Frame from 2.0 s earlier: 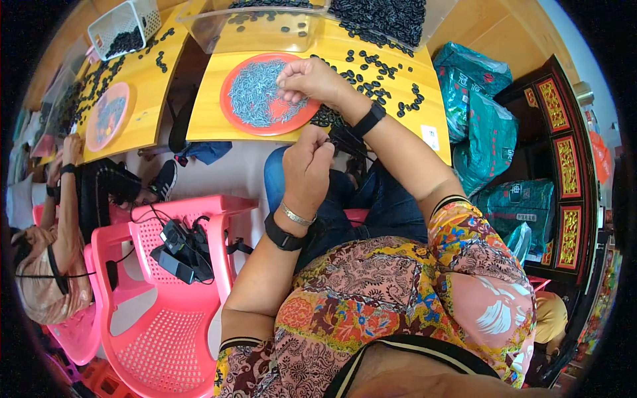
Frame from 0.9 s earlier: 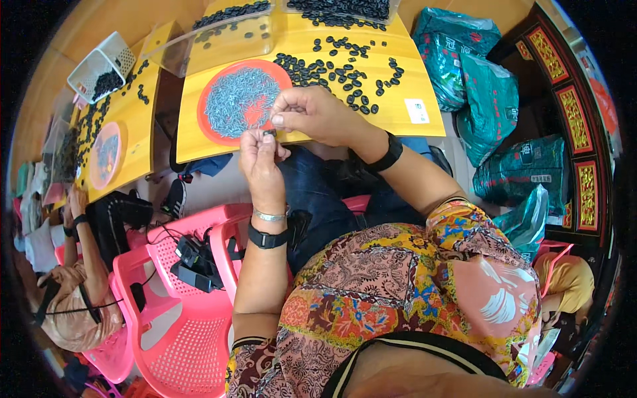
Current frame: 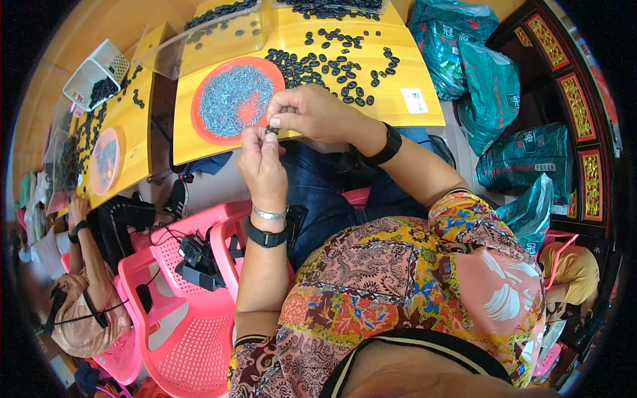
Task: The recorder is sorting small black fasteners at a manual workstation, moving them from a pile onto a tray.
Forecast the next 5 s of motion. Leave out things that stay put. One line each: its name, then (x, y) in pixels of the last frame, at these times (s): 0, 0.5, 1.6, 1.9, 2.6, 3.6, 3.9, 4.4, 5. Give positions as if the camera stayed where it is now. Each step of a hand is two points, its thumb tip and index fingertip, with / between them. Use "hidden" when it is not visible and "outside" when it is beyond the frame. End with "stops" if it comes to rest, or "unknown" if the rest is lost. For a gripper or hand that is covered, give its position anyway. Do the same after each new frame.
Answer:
small black plastic fastener insert: (272, 130) (273, 131) (283, 132) (281, 132) (282, 133) (281, 135) (283, 135) stops
left hand: (269, 134)/(270, 141) (270, 134)/(271, 141) (280, 134)/(284, 139) (278, 136)/(280, 140) (280, 137)/(279, 139) (279, 137)/(280, 141) (281, 134)/(285, 143) (287, 134)/(292, 146) (289, 133)/(293, 143)
right hand: (275, 124)/(276, 120) (277, 125)/(279, 121) (285, 124)/(283, 126) (284, 124)/(282, 126) (286, 125)/(287, 126) (286, 129)/(287, 127) (286, 129)/(289, 132) (293, 130)/(293, 131) (291, 129)/(292, 131)

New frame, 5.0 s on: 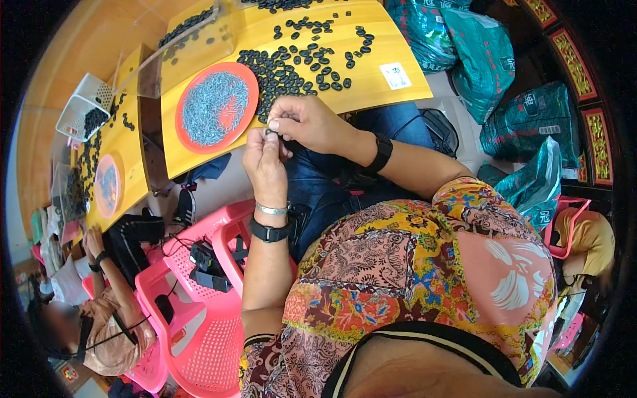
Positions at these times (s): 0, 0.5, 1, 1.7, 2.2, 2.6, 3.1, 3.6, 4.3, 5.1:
black oval fastener shell: hidden hidden hidden hidden (289, 94) (278, 115) (281, 116) (283, 116) (278, 133) (282, 132)
right hand: (273, 126)/(275, 128) (273, 126)/(275, 128) (274, 127)/(274, 129) (326, 67)/(323, 62) (296, 95)/(288, 88) (288, 113)/(275, 109) (286, 115)/(274, 114) (284, 106)/(283, 118) (283, 127)/(279, 131) (289, 126)/(281, 126)

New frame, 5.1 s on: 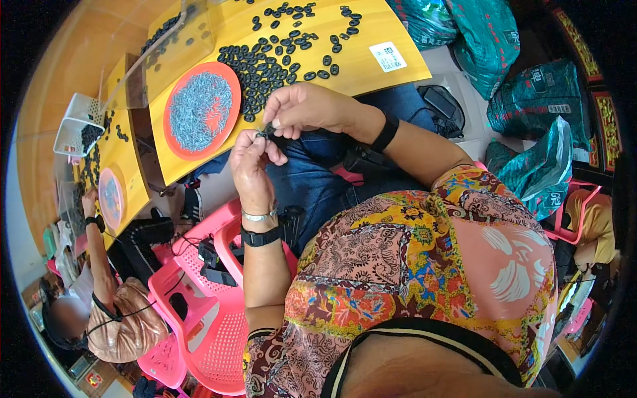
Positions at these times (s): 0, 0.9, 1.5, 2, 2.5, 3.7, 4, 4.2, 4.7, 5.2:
left hand: (258, 137)/(264, 141) (268, 137)/(272, 142) (270, 138)/(276, 143) (271, 138)/(276, 145) (265, 136)/(272, 143) (264, 139)/(270, 143) (266, 140)/(272, 145) stops

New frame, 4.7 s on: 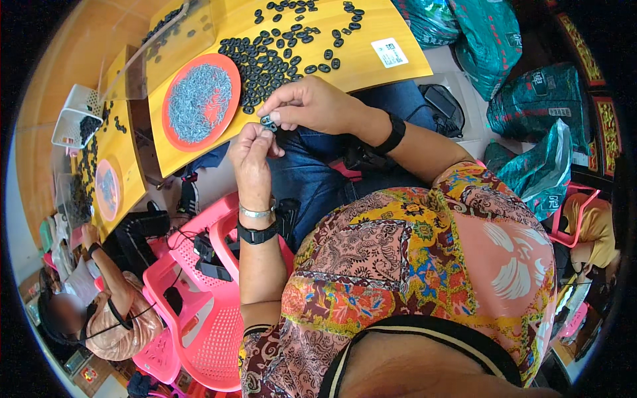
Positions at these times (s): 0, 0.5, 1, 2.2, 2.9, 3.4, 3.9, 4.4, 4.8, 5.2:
small black plastic fastener insert: (269, 127) (270, 127) (265, 127) (257, 129) (259, 129) (261, 129) (257, 108) (271, 73) (264, 64) (258, 64)
black oval fastener shell: (267, 120) (268, 118) (265, 59) hidden hidden hidden hidden hidden hidden hidden
black oval fastener shell: hidden hidden hidden hidden (313, 37) (305, 45) (288, 64) (281, 76) (276, 71) (269, 69)
left hand: (266, 130)/(273, 136) (268, 129)/(275, 137) (259, 130)/(266, 136) (252, 131)/(259, 135) (253, 132)/(260, 136) (254, 132)/(262, 135) (251, 109)/(258, 108) (256, 71)/(262, 72) (255, 66)/(262, 67) (251, 67)/(255, 68)
right hand: (276, 116)/(262, 116) (274, 114)/(262, 114) (274, 55)/(267, 51) (328, 31)/(326, 28) (326, 33)/(319, 31) (312, 44)/(306, 41) (292, 61)/(286, 61) (284, 72)/(276, 71) (276, 63)/(271, 64) (279, 61)/(267, 61)

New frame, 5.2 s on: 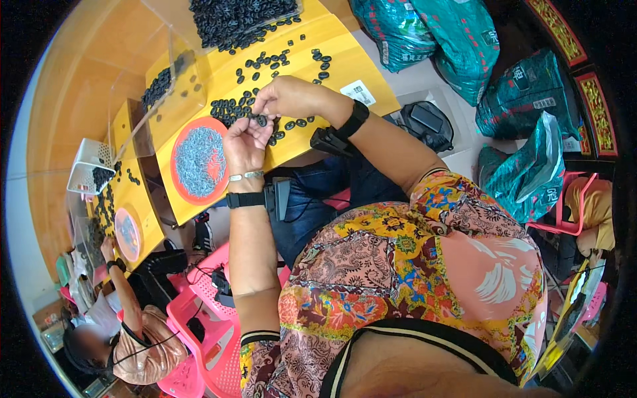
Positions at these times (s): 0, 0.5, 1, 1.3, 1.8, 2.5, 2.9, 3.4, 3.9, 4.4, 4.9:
left hand: (245, 119)/(249, 120) (241, 122)/(246, 124) (243, 127)/(247, 128) (243, 127)/(247, 128) (244, 120)/(246, 120) (242, 119)/(246, 120) (249, 116)/(251, 117) (237, 109)/(240, 109) (240, 114)/(245, 115) (243, 117)/(246, 119) (238, 118)/(242, 123)
right hand: (268, 112)/(258, 113) (271, 121)/(257, 117) (269, 127)/(260, 121) (268, 132)/(258, 123) (265, 124)/(264, 120) (265, 131)/(263, 121) (267, 127)/(271, 121) (267, 94)/(265, 100) (265, 103)/(266, 100) (268, 110)/(265, 106) (267, 122)/(264, 115)

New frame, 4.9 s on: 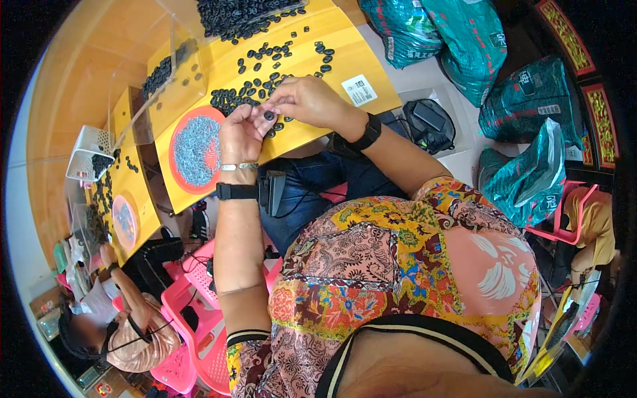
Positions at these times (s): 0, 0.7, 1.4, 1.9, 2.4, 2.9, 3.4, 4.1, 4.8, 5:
small black plastic fastener insert: (257, 107) (266, 103) (244, 117) (257, 147) (254, 151) (255, 154) (263, 155) stops
tiny silver metal spring: hidden hidden (271, 85) (258, 141) (258, 141) (257, 144) (262, 151) hidden hidden hidden
left hand: (247, 106)/(251, 112) (258, 103)/(260, 104) (239, 119)/(245, 124) (254, 148)/(259, 151) (253, 153)/(258, 155) (256, 156)/(262, 158) (262, 157)/(266, 161) (264, 159)/(267, 163) (261, 158)/(268, 163) (259, 155)/(265, 158)
right hand: (277, 111)/(274, 104) (283, 110)/(281, 106) (280, 91)/(276, 89) (262, 138)/(260, 139) (261, 140)/(260, 142) (261, 142)/(266, 145) (264, 148)/(270, 149) (266, 149)/(273, 148) (262, 153)/(267, 152) (260, 150)/(265, 153)

